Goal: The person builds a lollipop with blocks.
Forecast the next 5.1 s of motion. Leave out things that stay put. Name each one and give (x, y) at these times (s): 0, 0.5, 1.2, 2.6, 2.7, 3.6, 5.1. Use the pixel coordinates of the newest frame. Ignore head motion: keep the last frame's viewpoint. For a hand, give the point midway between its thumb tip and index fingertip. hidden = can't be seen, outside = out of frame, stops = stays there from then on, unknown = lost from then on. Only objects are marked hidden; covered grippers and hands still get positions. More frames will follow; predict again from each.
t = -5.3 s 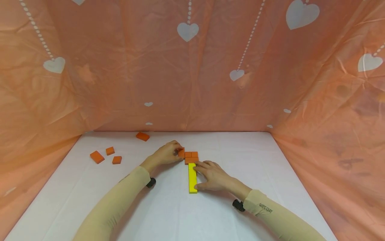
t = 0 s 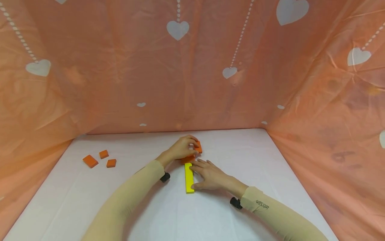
small orange square block: (111, 163) (111, 163) (111, 163) (111, 163) (111, 163) hidden (122, 159)
left hand: (196, 150) (197, 154) (197, 148) (195, 146) (191, 144) (123, 158) (121, 160)

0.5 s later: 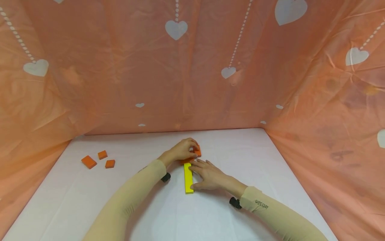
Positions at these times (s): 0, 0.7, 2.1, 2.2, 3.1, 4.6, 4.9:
small orange square block: (110, 164) (110, 164) (110, 164) (110, 164) hidden (120, 160) (143, 151)
left hand: (196, 154) (196, 148) (194, 146) (190, 144) (122, 159) (120, 160) (142, 153)

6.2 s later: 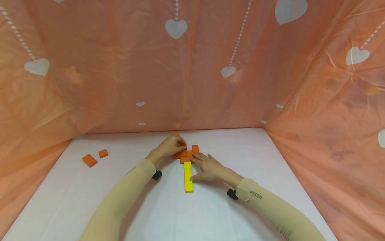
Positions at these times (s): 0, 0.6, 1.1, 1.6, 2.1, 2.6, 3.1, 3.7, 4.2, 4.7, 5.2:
small orange square block: (103, 153) (103, 153) (103, 153) (103, 153) (103, 153) (103, 153) (103, 153) (115, 147) (140, 139) (165, 137) (184, 139)
left hand: (184, 147) (184, 147) (184, 148) (177, 143) (136, 141) (103, 149) (102, 152) (114, 146) (138, 139) (164, 138) (182, 140)

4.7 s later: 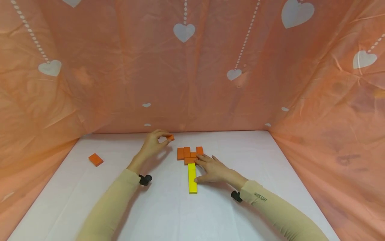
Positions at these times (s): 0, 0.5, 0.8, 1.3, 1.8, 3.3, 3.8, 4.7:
small orange square block: (170, 138) (188, 141) (192, 145) (194, 148) stops
left hand: (169, 139) (187, 141) (191, 145) (193, 149) (193, 150) (156, 143) (113, 149) (94, 160)

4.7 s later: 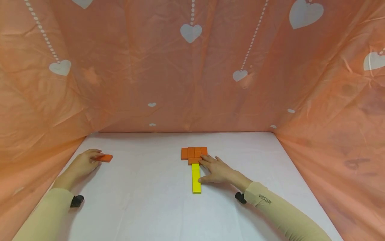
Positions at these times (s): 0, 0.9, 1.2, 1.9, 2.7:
orange rectangular block: (105, 158) (124, 153) (143, 146) (182, 141) (194, 143)
left hand: (99, 159) (119, 153) (138, 148) (178, 142) (190, 144)

